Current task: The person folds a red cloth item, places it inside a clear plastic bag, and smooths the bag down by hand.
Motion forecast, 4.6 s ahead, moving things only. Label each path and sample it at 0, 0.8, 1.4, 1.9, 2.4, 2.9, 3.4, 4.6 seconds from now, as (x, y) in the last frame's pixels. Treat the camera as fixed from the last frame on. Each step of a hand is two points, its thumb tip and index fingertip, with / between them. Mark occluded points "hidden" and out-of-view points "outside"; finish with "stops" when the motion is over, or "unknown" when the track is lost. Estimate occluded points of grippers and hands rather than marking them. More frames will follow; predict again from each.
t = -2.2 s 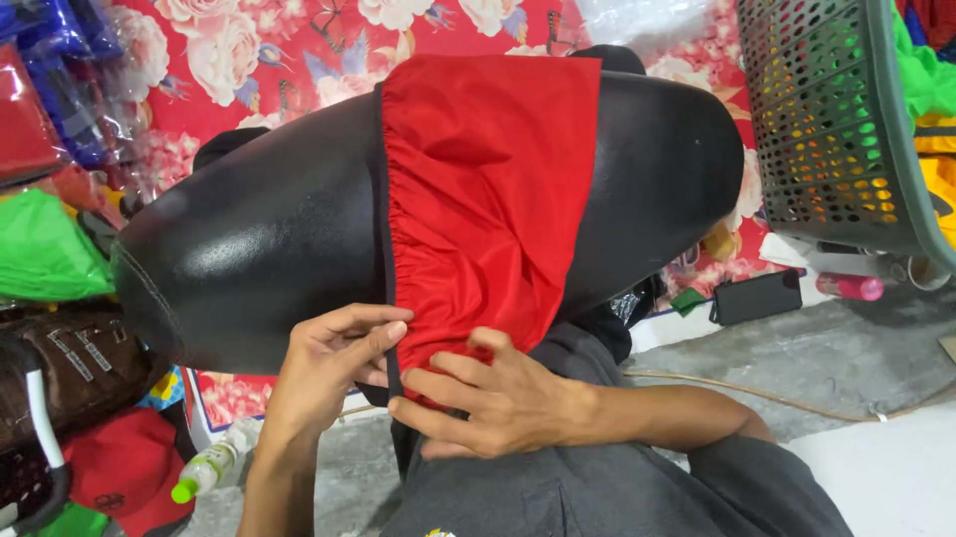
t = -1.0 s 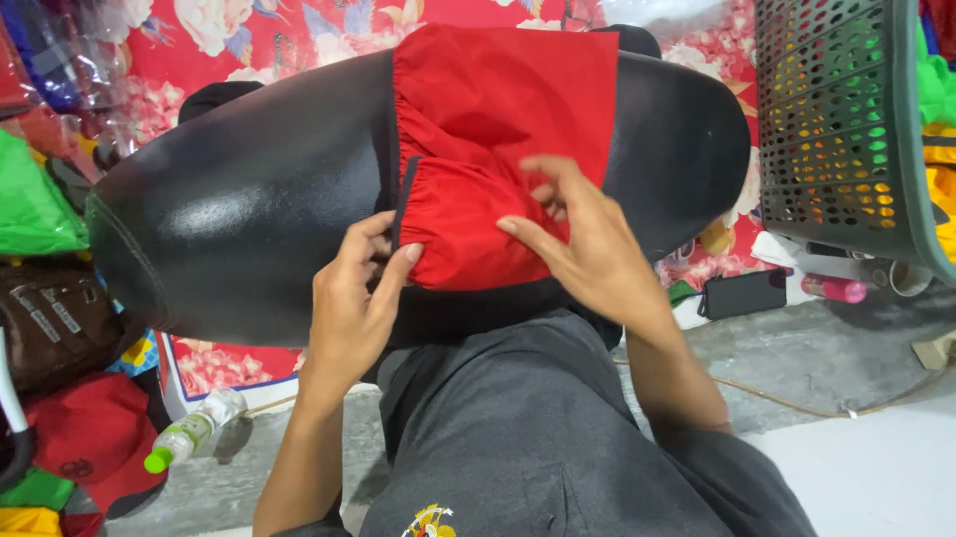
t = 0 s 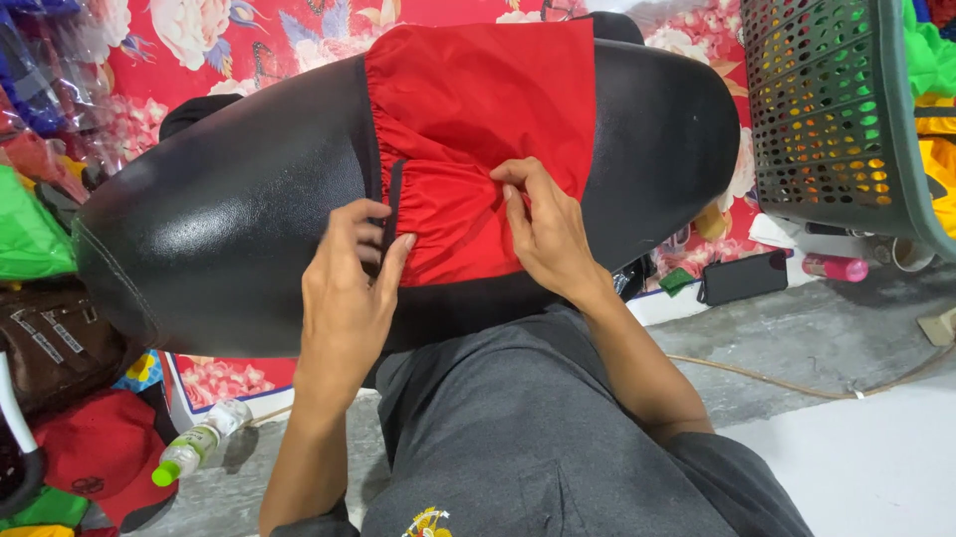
red cloth cover with black elastic trim: (478, 149) (483, 152) (483, 182) (489, 177) (499, 171) (486, 165) (478, 158) (477, 158)
left hand: (410, 240)/(384, 204) (399, 264)/(413, 218) (383, 188)/(374, 153) (411, 127)/(384, 137) (422, 123)/(399, 115) (415, 126)/(397, 120) (403, 93)/(384, 96) (397, 119)/(385, 111)
right hand: (511, 185)/(494, 173) (514, 193)/(516, 182) (577, 209)/(581, 195) (578, 135)/(586, 133) (586, 126)/(605, 114) (571, 109)/(582, 105) (563, 98)/(566, 86) (555, 116)/(558, 92)

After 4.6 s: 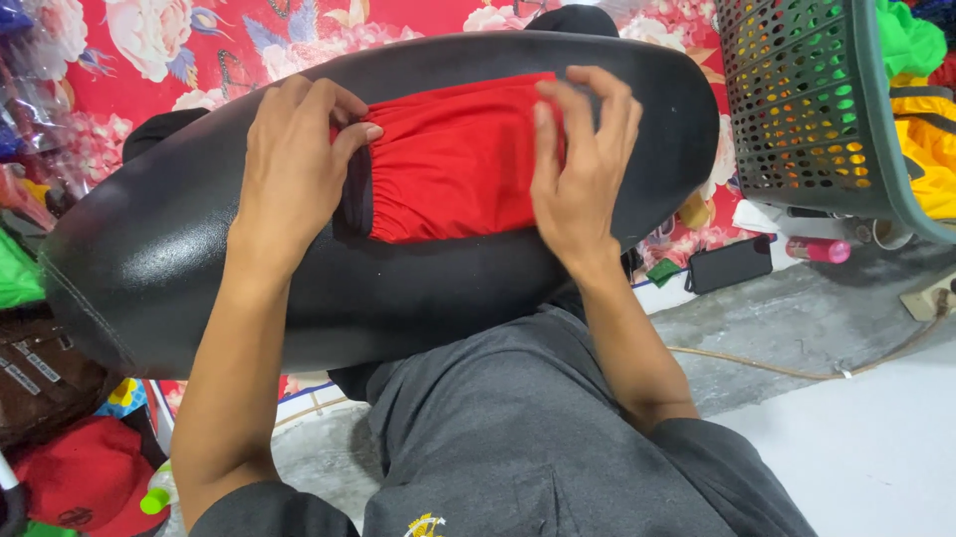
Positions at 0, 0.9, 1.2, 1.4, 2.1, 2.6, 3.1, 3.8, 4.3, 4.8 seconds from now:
red cloth cover with black elastic trim: (453, 161) (462, 154) (468, 155) (471, 155) (475, 157) (462, 171) (466, 172) (452, 138) (421, 174) (452, 183)
left hand: (369, 125)/(355, 117) (371, 125)/(360, 118) (371, 128)/(360, 119) (370, 127)/(361, 117) (368, 132)/(362, 122) (329, 101)/(297, 130) (387, 138)/(316, 179) (388, 200)/(366, 165) (520, 275)/(527, 240) (367, 160)/(346, 128)
right hand: (529, 114)/(531, 89) (469, 185)/(488, 104) (551, 126)/(575, 68) (568, 83)/(565, 44) (371, 283)/(362, 171) (375, 285)/(358, 191) (374, 293)/(356, 196) (387, 286)/(402, 199) (542, 251)/(518, 262) (512, 247)/(498, 236)

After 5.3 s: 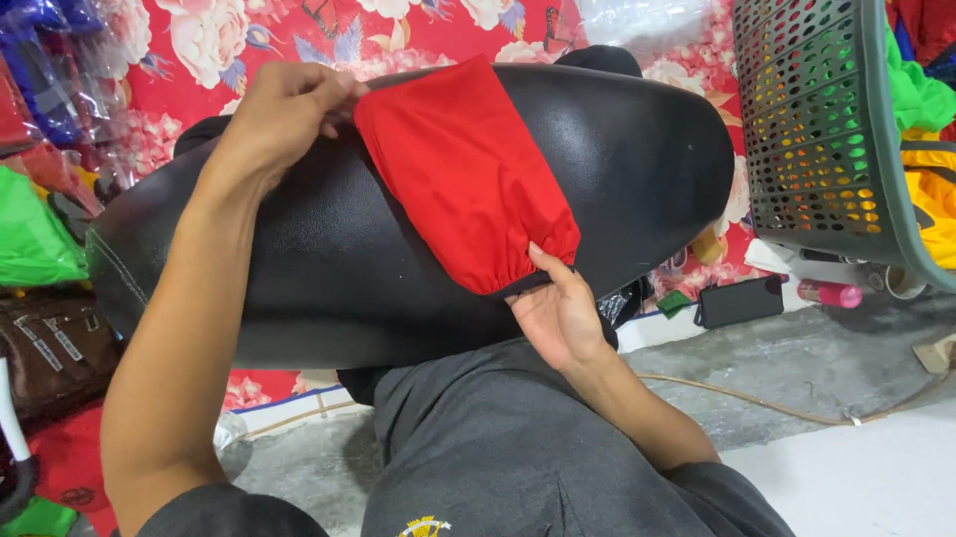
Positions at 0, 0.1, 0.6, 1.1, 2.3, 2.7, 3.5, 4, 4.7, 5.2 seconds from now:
red cloth cover with black elastic trim: (469, 176) (470, 177) (471, 180) (471, 181) (473, 174) (459, 189) (449, 159) (444, 159) (467, 170) (458, 182)
left hand: (345, 79)/(363, 100) (364, 90)/(354, 120) (344, 135)/(349, 122) (395, 85)/(365, 117) unknown
right hand: (536, 251)/(516, 226) (536, 250)/(514, 224) (549, 252)/(523, 226) (539, 253)/(520, 229) (553, 236)/(547, 225) (537, 250)/(542, 222) (521, 222)/(515, 178) (472, 230)/(471, 147) (398, 208)/(360, 147) (416, 179)/(388, 115)

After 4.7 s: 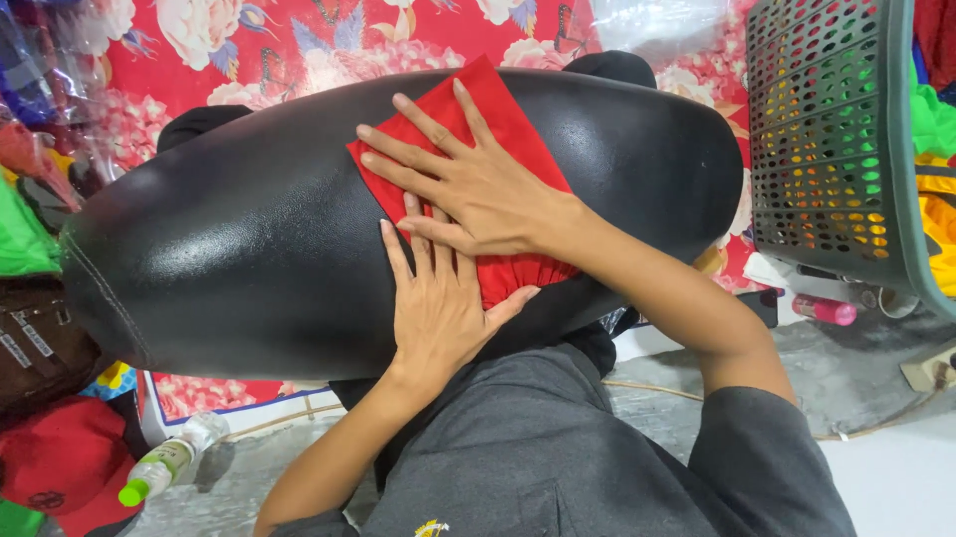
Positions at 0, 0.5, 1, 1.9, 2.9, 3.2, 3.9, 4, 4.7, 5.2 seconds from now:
clear plastic bag: hidden hidden hidden hidden outside outside outside outside (780, 164) (776, 211)
left hand: (534, 285)/(454, 212) (536, 285)/(458, 203) (480, 280)/(438, 244) (434, 260)/(414, 259) (438, 259)/(417, 253) (436, 261)/(415, 255) (338, 179)/(275, 116) (355, 154)/(275, 57) (688, 68)/(669, 52) (763, 134)/(774, 75)
right hand: (401, 223)/(362, 156) (420, 191)/(393, 121) unknown

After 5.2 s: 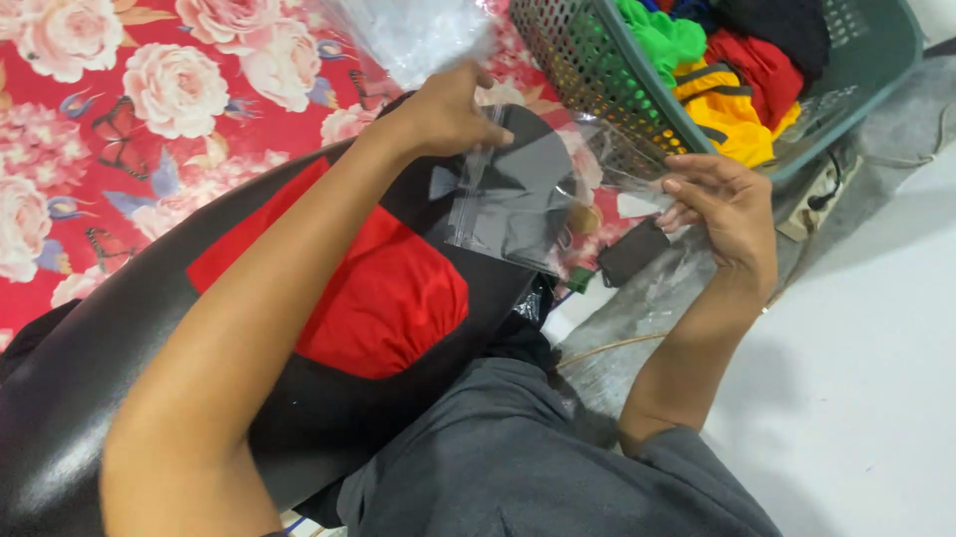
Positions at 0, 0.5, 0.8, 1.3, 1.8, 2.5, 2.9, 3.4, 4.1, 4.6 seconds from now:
clear plastic bag: (553, 191) (585, 209) (654, 245) (690, 237) (721, 261) (677, 269) (678, 194) (570, 176) (554, 216) (519, 212)
left hand: (501, 138)/(485, 86) (531, 120)/(550, 87) (650, 229)/(661, 227) (553, 132)/(565, 137) (669, 280)/(704, 240) (719, 241)/(734, 228) (708, 133)/(721, 120) (643, 80)/(634, 102) (534, 98)/(528, 97) (506, 133)/(494, 130)
right hand: (674, 187)/(674, 163) (683, 224)/(685, 204) (710, 262)/(702, 226) (791, 262)/(799, 237) (753, 279)/(758, 231) (737, 246)/(761, 208) (737, 292)/(823, 186) (586, 299)/(641, 147) (623, 189)/(626, 179) (579, 247)/(580, 197)

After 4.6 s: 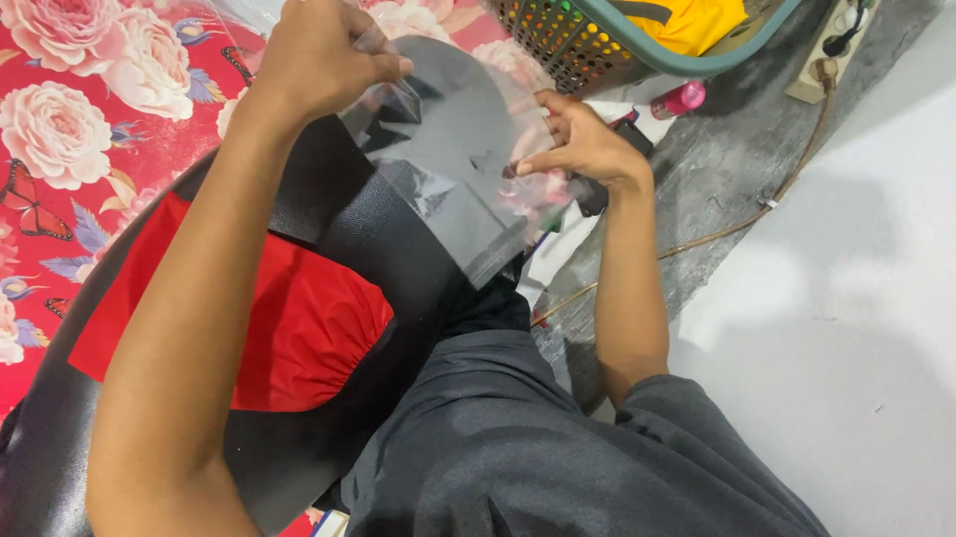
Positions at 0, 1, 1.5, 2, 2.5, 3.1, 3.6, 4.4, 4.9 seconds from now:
clear plastic bag: (448, 157) (430, 130) (444, 135) (439, 130) (411, 140) (399, 171) (383, 176) stops
small yellow sponge: (523, 144) (523, 144) (523, 144) (527, 139) (531, 135) (503, 125) (414, 129) (447, 101) (405, 95)
left hand: (399, 68)/(384, 68) (380, 61)/(372, 48) (406, 81)/(430, 41) (361, 107)/(377, 69) (317, 118)/(312, 69) (340, 183)/(324, 141) (337, 185)/(340, 180) (322, 163)/(337, 180) (325, 166)/(344, 175)
right hand: (529, 176)/(516, 116) (537, 141)/(537, 136) (542, 104)/(556, 66) (539, 105)/(545, 81) (545, 134)/(548, 108) (524, 129)/(523, 106) (428, 142)/(426, 132) (473, 123)/(456, 93) (428, 115)/(409, 91)

